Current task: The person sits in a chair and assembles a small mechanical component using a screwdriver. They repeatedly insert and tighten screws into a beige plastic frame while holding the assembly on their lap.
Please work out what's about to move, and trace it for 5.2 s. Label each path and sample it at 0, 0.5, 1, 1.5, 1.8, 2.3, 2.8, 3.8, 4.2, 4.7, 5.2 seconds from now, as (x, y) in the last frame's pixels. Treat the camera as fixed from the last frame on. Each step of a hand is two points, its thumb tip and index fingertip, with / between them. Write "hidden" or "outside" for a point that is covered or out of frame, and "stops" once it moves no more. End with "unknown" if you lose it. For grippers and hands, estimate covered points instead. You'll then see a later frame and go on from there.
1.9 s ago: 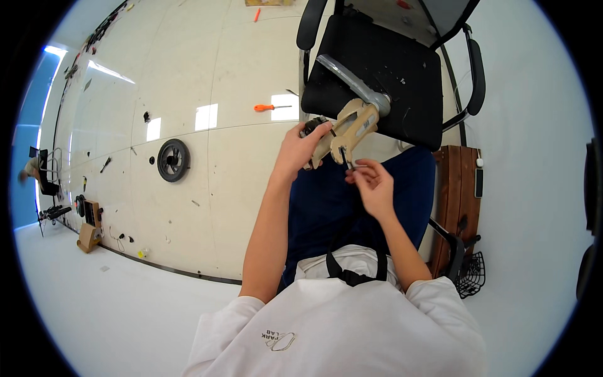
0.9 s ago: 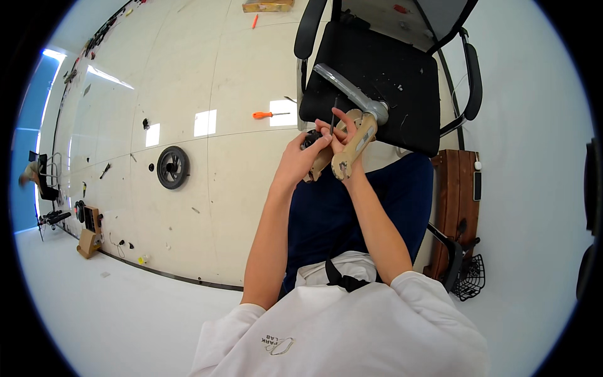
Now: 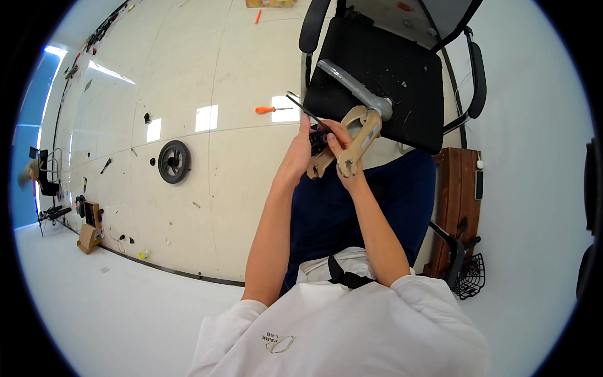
long dark hex key: (305, 109) (318, 151) (329, 168) (340, 186) (343, 173) (355, 143) (336, 111) (341, 181) (353, 149) (332, 130) (305, 107)
left hand: (305, 117)/(321, 130) (335, 131)/(330, 138) (346, 145)/(326, 140) (345, 149)/(331, 146) (345, 149)/(328, 146) (347, 141)/(335, 148) (332, 132)/(336, 141) (352, 150)/(342, 149) (345, 141)/(337, 146) (333, 132)/(336, 137) (326, 131)/(334, 141)
right hand: (327, 134)/(320, 123) (331, 144)/(327, 128) (322, 163)/(347, 124) (335, 171)/(345, 133) (340, 190)/(341, 180) (369, 141)/(364, 138) (342, 132)/(331, 125) (345, 162)/(344, 147) (359, 158)/(352, 156) (352, 117)/(341, 118) (328, 129)/(319, 118)

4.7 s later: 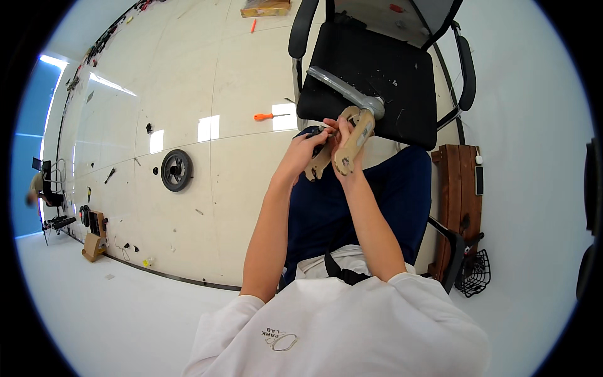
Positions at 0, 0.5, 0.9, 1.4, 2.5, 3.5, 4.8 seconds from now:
long dark hex key: (324, 130) (296, 109) (321, 128) (344, 148) hidden hidden hidden
left hand: (325, 132)/(329, 137) (318, 131)/(327, 141) (326, 139)/(330, 146) (325, 136)/(327, 143) (343, 132)/(332, 141) (325, 141)/(326, 147) (325, 141)/(324, 143)
right hand: (344, 117)/(333, 119) (319, 129)/(311, 119) (322, 159)/(321, 146) (351, 166)/(350, 161) (342, 139)/(344, 136) (336, 171)/(332, 160) (421, 133)/(414, 129)

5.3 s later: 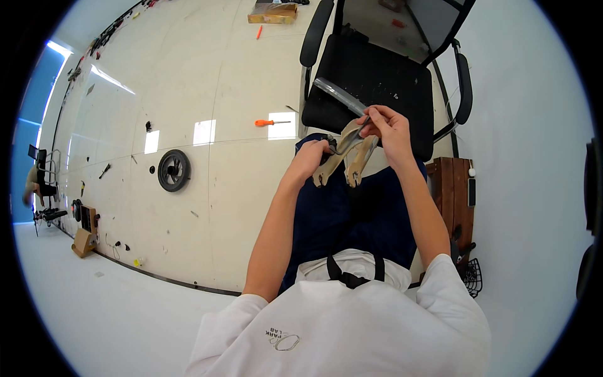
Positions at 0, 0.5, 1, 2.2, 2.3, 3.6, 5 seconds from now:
beige wheel fork with grey stem and black brake caliper: (357, 141) (357, 146) (357, 145) (363, 144) (362, 142) (352, 156) (361, 150)
long dark hex key: (355, 136) (350, 135) (343, 129) hidden hidden (321, 137) hidden
left hand: (326, 145)/(331, 154) (324, 145)/(328, 155) (324, 145)/(328, 156) (352, 157)/(350, 155) (349, 153)/(346, 153) (323, 140)/(334, 145) (345, 141)/(340, 153)
right hand: (372, 108)/(363, 111) (359, 106)/(353, 112) (344, 100)/(339, 105) (335, 99)/(334, 104) (337, 101)/(335, 103) (338, 147)/(337, 143) (348, 147)/(343, 140)

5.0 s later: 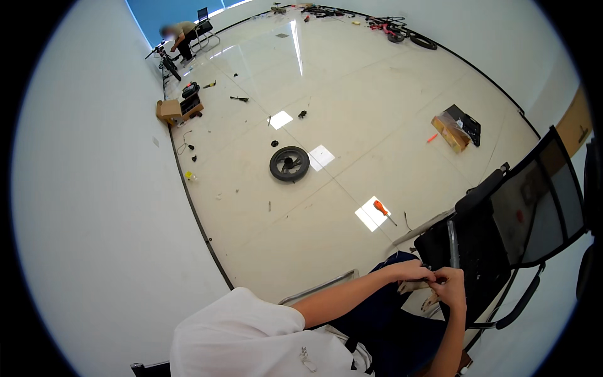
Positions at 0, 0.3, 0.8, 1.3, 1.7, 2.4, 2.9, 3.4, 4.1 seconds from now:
long dark hex key: hidden hidden (446, 328) (412, 311) (423, 296) (440, 266) (438, 253) (411, 247) (405, 260)
left hand: (432, 277)/(419, 280) (428, 266)/(428, 273) (424, 264)/(418, 269) (424, 268)/(418, 272) (422, 262)/(416, 271) (425, 263)/(420, 274) (427, 260)/(422, 276) (410, 273)/(403, 270) (398, 249)/(403, 253)
right hand: (431, 282)/(432, 275) (430, 275)/(432, 270) (447, 334)/(447, 330) (414, 318)/(408, 316) (424, 297)/(417, 293) (428, 272)/(421, 269) (424, 271)/(420, 267) (404, 275)/(404, 272) (401, 272)/(400, 267)

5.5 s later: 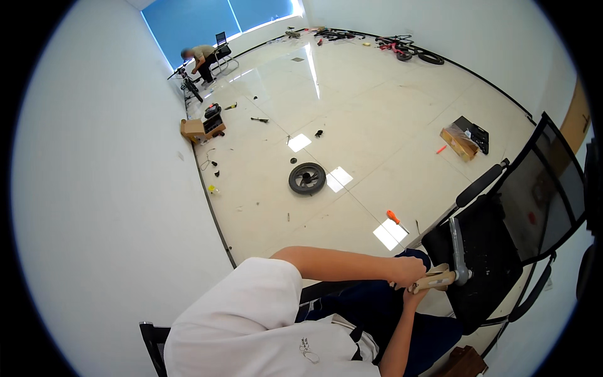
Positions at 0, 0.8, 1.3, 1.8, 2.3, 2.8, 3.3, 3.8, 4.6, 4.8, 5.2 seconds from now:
long dark hex key: hidden hidden (411, 296) (420, 278) (427, 260) (424, 251) (410, 260) (390, 292) (433, 285) (429, 262) (412, 255)
left hand: (404, 286)/(411, 280) (405, 269)/(414, 264) (409, 275)/(416, 275) (417, 271)/(418, 268) (416, 260)/(415, 257) (413, 256)/(423, 250) (408, 260)/(403, 250) (404, 280)/(399, 281) (415, 270)/(413, 267) (415, 268)/(412, 265) (410, 256)/(410, 250)
right hand: (411, 276)/(417, 271) (410, 268)/(409, 265) (409, 276)/(412, 273) (426, 276)/(422, 271) (422, 259)/(417, 257) (415, 264)/(408, 262) (410, 269)/(410, 265) (389, 297)/(399, 286) (432, 284)/(433, 280) (421, 273)/(424, 268) (410, 267)/(411, 259)

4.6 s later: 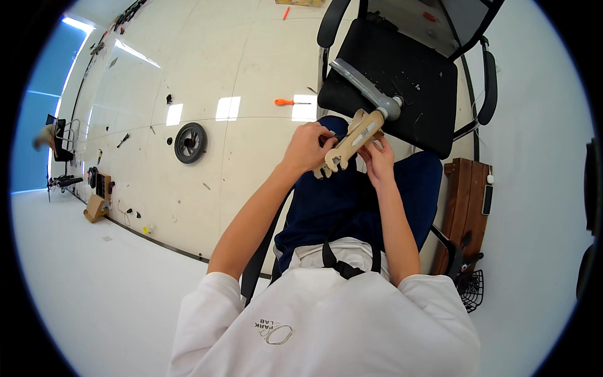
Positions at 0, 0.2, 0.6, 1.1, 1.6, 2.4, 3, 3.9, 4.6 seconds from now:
long dark hex key: (368, 138) (342, 121) (316, 131) (322, 158) (351, 175) (319, 137) (317, 115) hidden hidden
left hand: (334, 141)/(330, 139) (333, 139)/(327, 138) (314, 134)/(310, 128) (324, 168)/(322, 159) (342, 168)/(346, 162) (319, 132)/(316, 134) (311, 126)/(310, 130) (317, 125)/(315, 128) (318, 127)/(317, 131)
right hand: (366, 138)/(364, 133) (345, 138)/(344, 129) (327, 142)/(321, 133) (330, 156)/(331, 139) (352, 177)/(350, 167) (330, 147)/(333, 137) (329, 150)/(331, 140) (334, 150)/(342, 140) (335, 150)/(342, 138)

